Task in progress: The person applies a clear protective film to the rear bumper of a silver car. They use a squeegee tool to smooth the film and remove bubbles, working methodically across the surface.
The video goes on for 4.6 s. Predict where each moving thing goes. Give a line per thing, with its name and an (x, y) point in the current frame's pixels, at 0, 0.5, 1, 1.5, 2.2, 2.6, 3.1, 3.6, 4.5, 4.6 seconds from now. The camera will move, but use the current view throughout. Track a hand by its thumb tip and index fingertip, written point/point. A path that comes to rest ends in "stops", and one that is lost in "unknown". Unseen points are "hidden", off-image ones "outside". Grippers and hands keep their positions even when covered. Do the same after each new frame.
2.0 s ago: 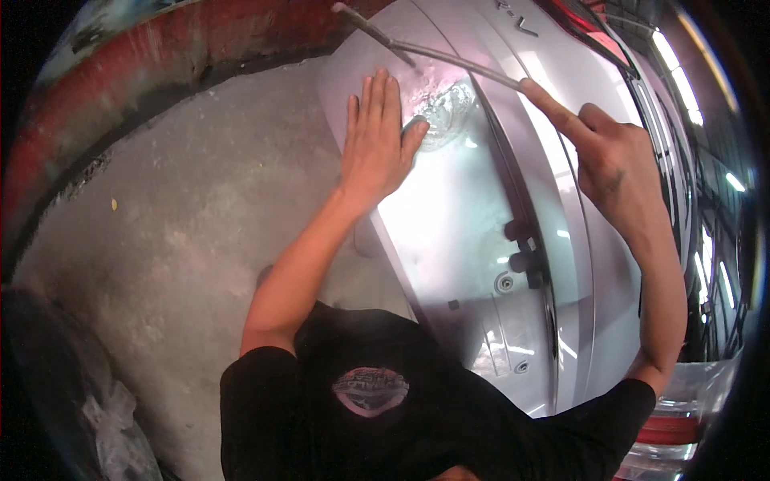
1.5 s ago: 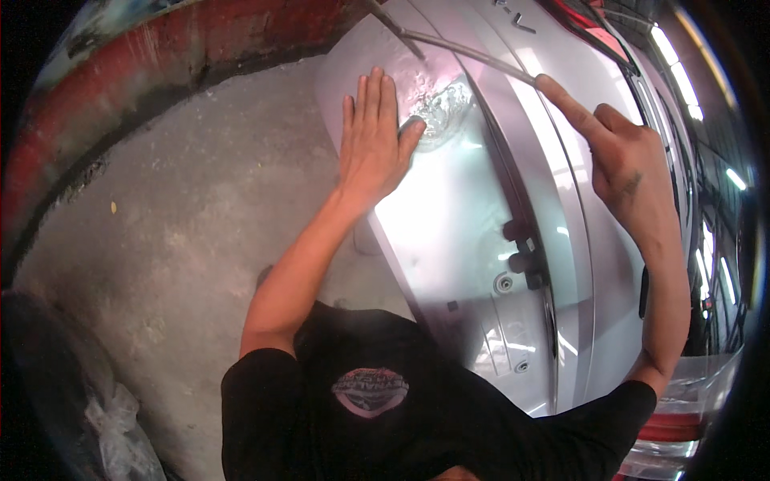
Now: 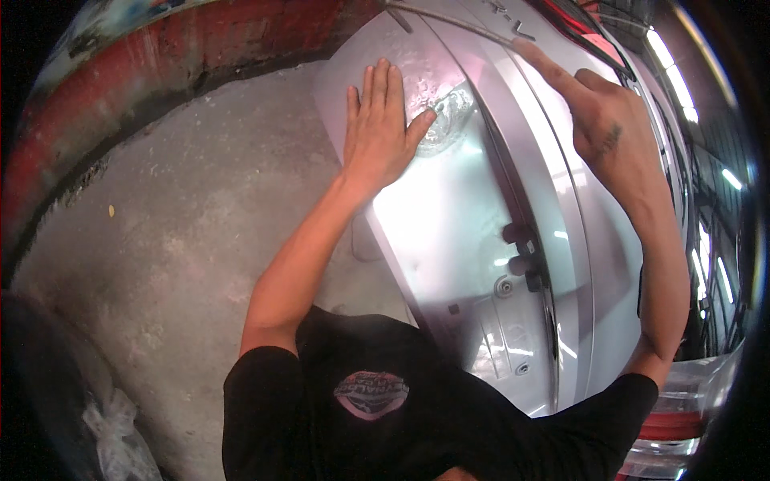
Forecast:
long-handled metal body hammer: (450, 20) (443, 17) (435, 26) (439, 12) (448, 13) (453, 13) (476, 46) (483, 72) (469, 75) (468, 75)
right hand: (585, 106)/(517, 46) (579, 101)/(512, 44) (576, 103)/(506, 50) (573, 97)/(504, 42) (571, 89)/(511, 33) (566, 92)/(515, 39) (586, 130)/(539, 75) (611, 169)/(554, 114) (602, 167)/(544, 115) (600, 166)/(543, 113)

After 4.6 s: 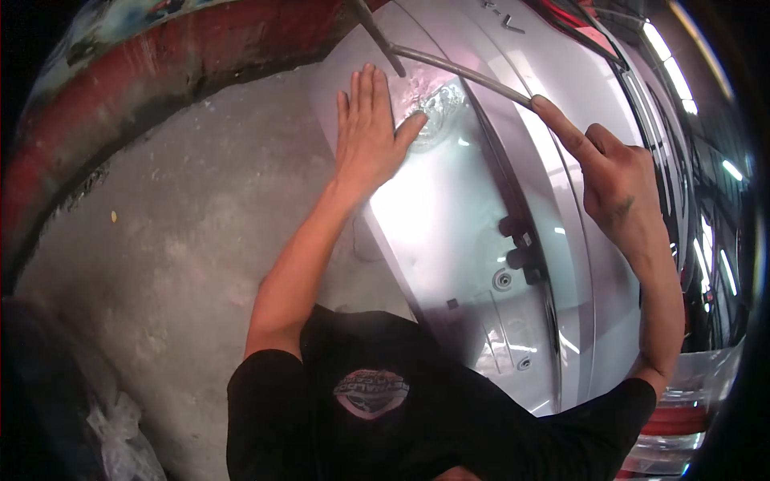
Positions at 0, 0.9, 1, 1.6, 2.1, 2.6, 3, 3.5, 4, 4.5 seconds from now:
long-handled metal body hammer: (458, 70) (444, 63) (448, 51) (496, 21) (514, 50) (504, 52) (499, 45) (489, 35) (486, 32) (466, 25)
right hand: (595, 156)/(534, 104) (578, 133)/(515, 83) (579, 132)/(517, 81) (607, 134)/(567, 74) (619, 164)/(583, 102) (610, 160)/(572, 97) (611, 154)/(572, 89) (601, 138)/(558, 79) (597, 129)/(556, 72) (587, 116)/(536, 59)

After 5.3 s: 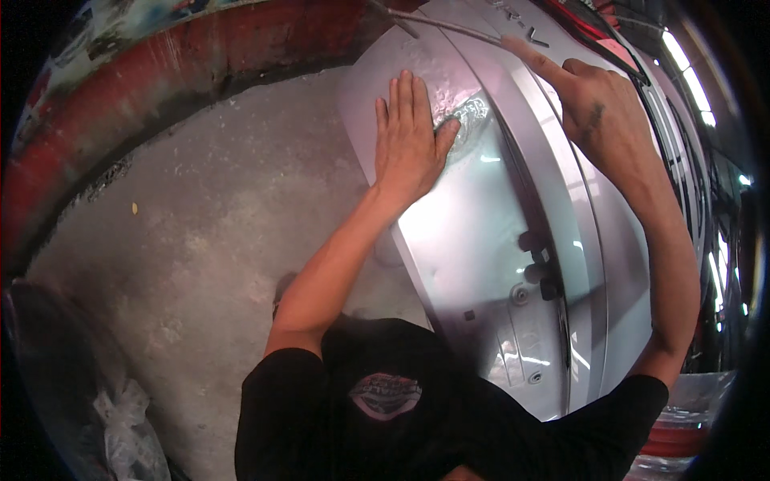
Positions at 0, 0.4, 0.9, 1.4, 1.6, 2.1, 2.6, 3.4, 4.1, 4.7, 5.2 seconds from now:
long-handled metal body hammer: (445, 24) (435, 18) (437, 25) (450, 31) (450, 31) (427, 20) (440, 37) (493, 24) (496, 55) (466, 74) (451, 56)
right hand: (572, 90)/(509, 38) (552, 66)/(486, 18) (552, 75)/(490, 30) (568, 86)/(506, 37) (565, 84)/(502, 33) (561, 82)/(492, 34) (555, 83)/(492, 34) (599, 107)/(555, 54) (595, 139)/(561, 87) (585, 144)/(527, 87) (568, 111)/(510, 63)

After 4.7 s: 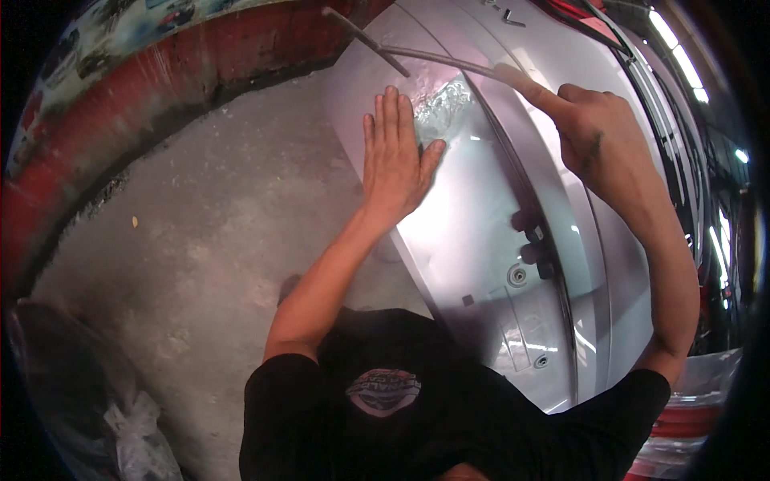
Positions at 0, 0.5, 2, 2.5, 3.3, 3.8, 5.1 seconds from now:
long-handled metal body hammer: (439, 58) (423, 42) (473, 49) (489, 54) (473, 75) (464, 80) (444, 99)
right hand: (567, 115)/(499, 63) (546, 84)/(482, 42) (591, 122)/(543, 71) (607, 145)/(555, 93) (604, 149)/(538, 101) (599, 149)/(528, 103) (589, 163)/(517, 123)

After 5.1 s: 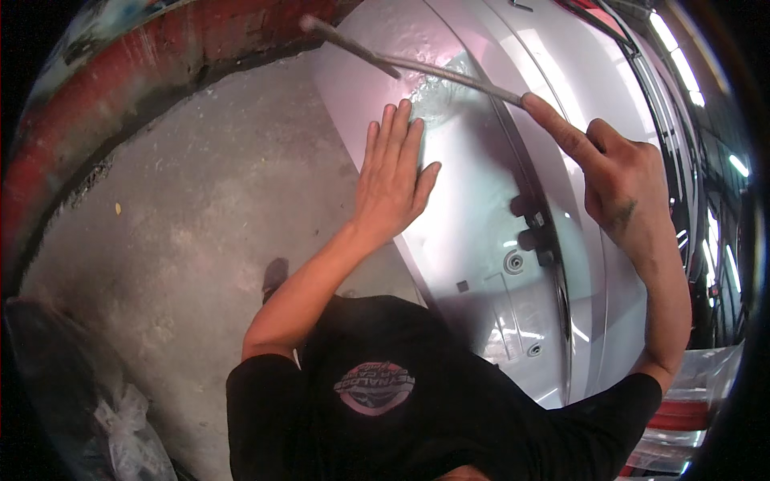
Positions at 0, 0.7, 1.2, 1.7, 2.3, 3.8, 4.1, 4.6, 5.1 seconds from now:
long-handled metal body hammer: (448, 75) (496, 34) (510, 27) (513, 38) (518, 39) (522, 60) (519, 49) (479, 34) (400, 12)
left hand: (433, 167)/(420, 122) (436, 103)/(408, 50) (429, 143)/(432, 88) (445, 140)/(445, 82) (407, 20)/outside (390, 47)/(352, 28) (386, 35)/(350, 18) (393, 38)/(356, 20) (418, 97)/(375, 59)
right hand: (596, 152)/(527, 104) (622, 145)/(575, 87) (626, 151)/(595, 88) (622, 159)/(591, 99) (625, 158)/(601, 99) (624, 173)/(604, 116) (622, 163)/(604, 106) (599, 136)/(565, 77) (536, 70)/(470, 14)

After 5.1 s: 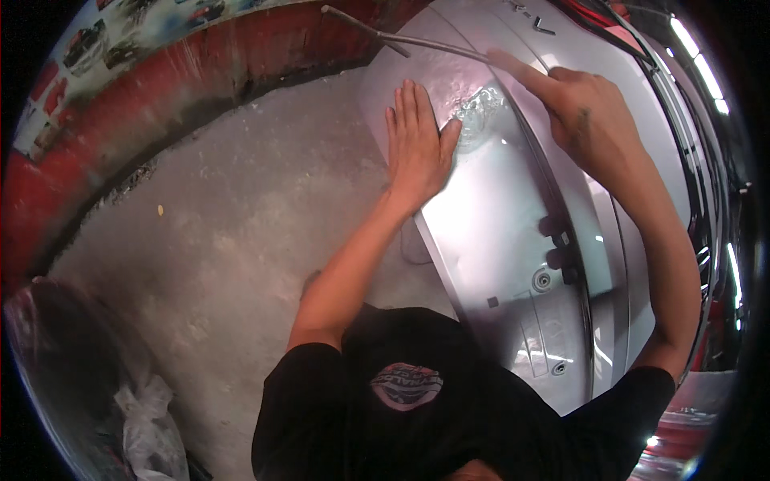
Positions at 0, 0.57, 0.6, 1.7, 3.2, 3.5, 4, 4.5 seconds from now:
long-handled metal body hammer: (433, 44) (412, 39) (409, 35) (444, 66) (489, 27) (500, 34) (473, 10) (448, 13)
left hand: (453, 122)/(413, 85) (458, 126)/(418, 88) (459, 125)/(417, 88) (467, 158)/(433, 108) (457, 109)/(419, 73) (440, 46)/(404, 26) (459, 64)/(421, 35) (467, 94)/(430, 57)
right hand: (557, 95)/(494, 46) (522, 75)/(464, 34) (523, 74)/(465, 33) (576, 113)/(507, 71) (599, 108)/(550, 55) (610, 122)/(562, 64) (580, 75)/(527, 27) (567, 69)/(501, 16)

